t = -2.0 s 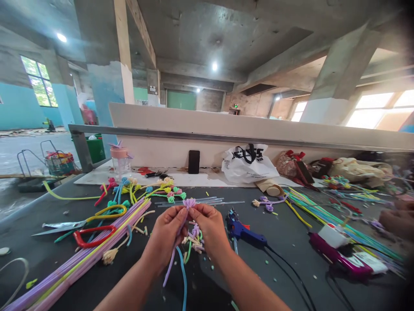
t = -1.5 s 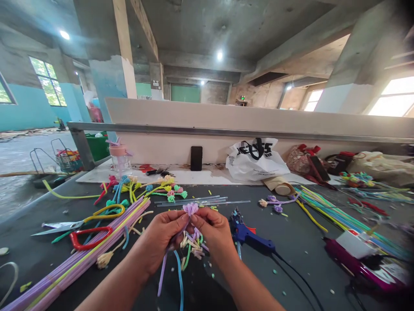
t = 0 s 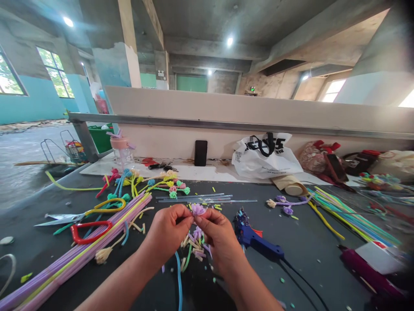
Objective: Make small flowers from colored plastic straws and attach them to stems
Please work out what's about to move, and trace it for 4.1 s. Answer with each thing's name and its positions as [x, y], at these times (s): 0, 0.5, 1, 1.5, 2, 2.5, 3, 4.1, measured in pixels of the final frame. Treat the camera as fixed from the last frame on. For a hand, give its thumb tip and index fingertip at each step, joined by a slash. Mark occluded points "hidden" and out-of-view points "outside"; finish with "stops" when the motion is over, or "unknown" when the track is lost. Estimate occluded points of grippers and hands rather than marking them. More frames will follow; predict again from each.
purple straw flower with long stems: [197, 211] [197, 215] [199, 212] [201, 212] [208, 210] [205, 208] [199, 210] [201, 210]
left hand: [193, 218]/[190, 228] [191, 222]/[191, 235] [200, 217]/[198, 227] [192, 224]/[194, 234] [196, 227]/[207, 220] [203, 217]/[204, 228] [195, 221]/[194, 226] [200, 220]/[199, 229]
right hand: [196, 217]/[202, 222] [197, 222]/[209, 226] [200, 221]/[203, 221] [199, 222]/[204, 229] [205, 218]/[207, 223] [205, 216]/[207, 217] [199, 218]/[201, 229] [201, 217]/[202, 218]

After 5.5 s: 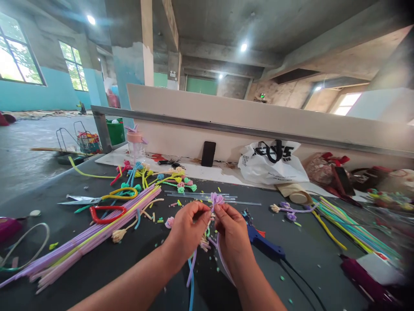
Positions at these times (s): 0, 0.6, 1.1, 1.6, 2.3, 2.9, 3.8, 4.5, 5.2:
purple straw flower with long stems: [216, 200] [209, 204] [217, 202] [209, 214] [204, 207] [205, 206] [212, 205] [211, 207] [210, 209]
left hand: [212, 212]/[212, 214] [207, 211]/[203, 215] [209, 221]/[214, 220] [210, 222]/[210, 215] [207, 210]/[204, 209] [211, 212]/[207, 207] [196, 207]/[201, 201] [202, 213]/[207, 216] [200, 211]/[206, 207]
right hand: [215, 207]/[217, 212] [208, 211]/[209, 216] [215, 210]/[217, 212] [209, 224]/[206, 223] [203, 215]/[205, 222] [205, 214]/[208, 222] [218, 213]/[213, 219] [216, 215]/[212, 222] [214, 217]/[210, 219]

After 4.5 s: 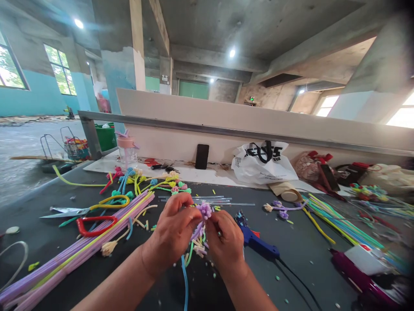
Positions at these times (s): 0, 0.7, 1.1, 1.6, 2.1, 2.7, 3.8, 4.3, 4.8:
purple straw flower with long stems: [204, 211] [203, 213] [204, 212] [205, 214] [206, 216] [203, 219] [205, 235] [208, 242] [203, 246]
left hand: [195, 219]/[200, 220] [193, 217]/[199, 212] [195, 219]/[199, 214] [196, 221]/[202, 220] [192, 223]/[203, 225] [191, 218]/[198, 212] [194, 232]/[196, 235] [196, 243]/[204, 240] [189, 241]/[196, 247]
right hand: [209, 219]/[206, 227] [208, 221]/[204, 224] [210, 219]/[206, 224] [209, 220]/[206, 224] [210, 222]/[206, 229] [210, 223]/[204, 225] [202, 240]/[201, 244] [202, 246]/[204, 250] [197, 253]/[199, 253]

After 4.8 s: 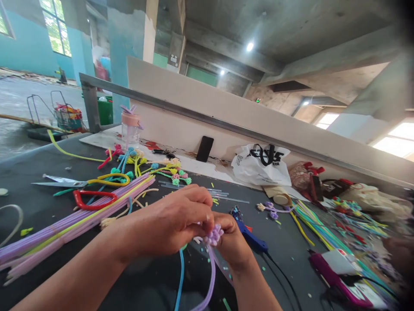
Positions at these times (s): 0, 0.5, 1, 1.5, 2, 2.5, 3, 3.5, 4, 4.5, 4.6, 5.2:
purple straw flower with long stems: [213, 235] [211, 236] [203, 227] [193, 235] [191, 229] [186, 231] [179, 244] [190, 216] [196, 209] [198, 206] [199, 205] [207, 209]
left hand: [202, 229]/[211, 236] [202, 227]/[207, 240] [197, 203]/[198, 208] [196, 230]/[195, 229] [187, 219]/[189, 223] [194, 219]/[193, 221] [184, 235]/[182, 236] [194, 201]/[190, 204] [195, 208]/[191, 210] [192, 207]/[193, 211] [192, 208]/[194, 213] [189, 198]/[189, 199]
right hand: [206, 240]/[205, 241] [208, 242]/[207, 241] [205, 230]/[205, 237] [198, 231]/[193, 240] [195, 229]/[191, 237] [196, 229]/[191, 241] [194, 236]/[185, 251] [193, 222]/[194, 228] [198, 215]/[197, 222] [200, 213]/[199, 217] [201, 212]/[199, 217] [209, 214]/[210, 222]

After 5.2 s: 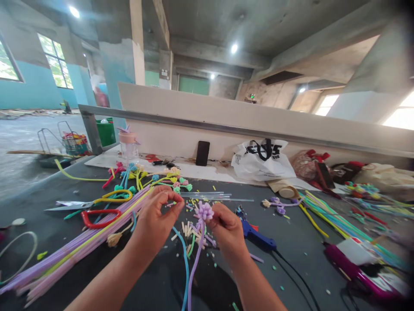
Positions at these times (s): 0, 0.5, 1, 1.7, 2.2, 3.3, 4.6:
purple straw flower with long stems: [203, 213] [203, 222] [201, 222] [209, 203] [206, 201] [203, 210] [208, 211]
left hand: [182, 204]/[183, 205] [187, 217]/[188, 220] [189, 220]/[191, 223] [183, 204]/[185, 207] [210, 210]/[205, 213] [198, 219]/[192, 222] [205, 211]/[201, 219]
right hand: [205, 217]/[207, 225] [204, 224]/[203, 229] [199, 228]/[198, 231] [208, 212]/[211, 216] [206, 208]/[206, 207] [200, 218]/[201, 213] [201, 216]/[203, 211]

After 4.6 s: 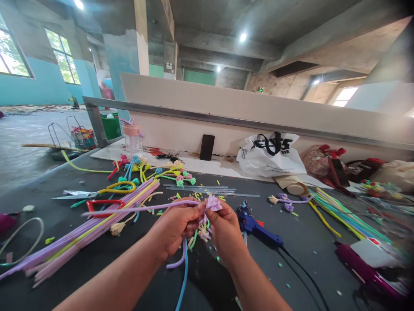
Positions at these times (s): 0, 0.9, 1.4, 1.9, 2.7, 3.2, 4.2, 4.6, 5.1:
purple straw flower with long stems: [212, 204] [206, 215] [205, 214] [202, 216] [203, 215] [199, 223] [206, 216] [200, 215] [201, 216]
left hand: [209, 204]/[204, 212] [202, 220]/[211, 218] [201, 217]/[207, 219] [197, 212]/[195, 215] [197, 212]/[200, 212] [195, 217]/[191, 220] [201, 211]/[201, 218] [195, 212]/[196, 216] [199, 214]/[195, 218]
right hand: [205, 209]/[207, 204] [206, 215]/[204, 213] [206, 215]/[204, 214] [202, 217]/[198, 222] [203, 210]/[204, 213] [200, 223]/[196, 226] [204, 212]/[203, 216] [199, 217]/[199, 220] [199, 219]/[197, 216]

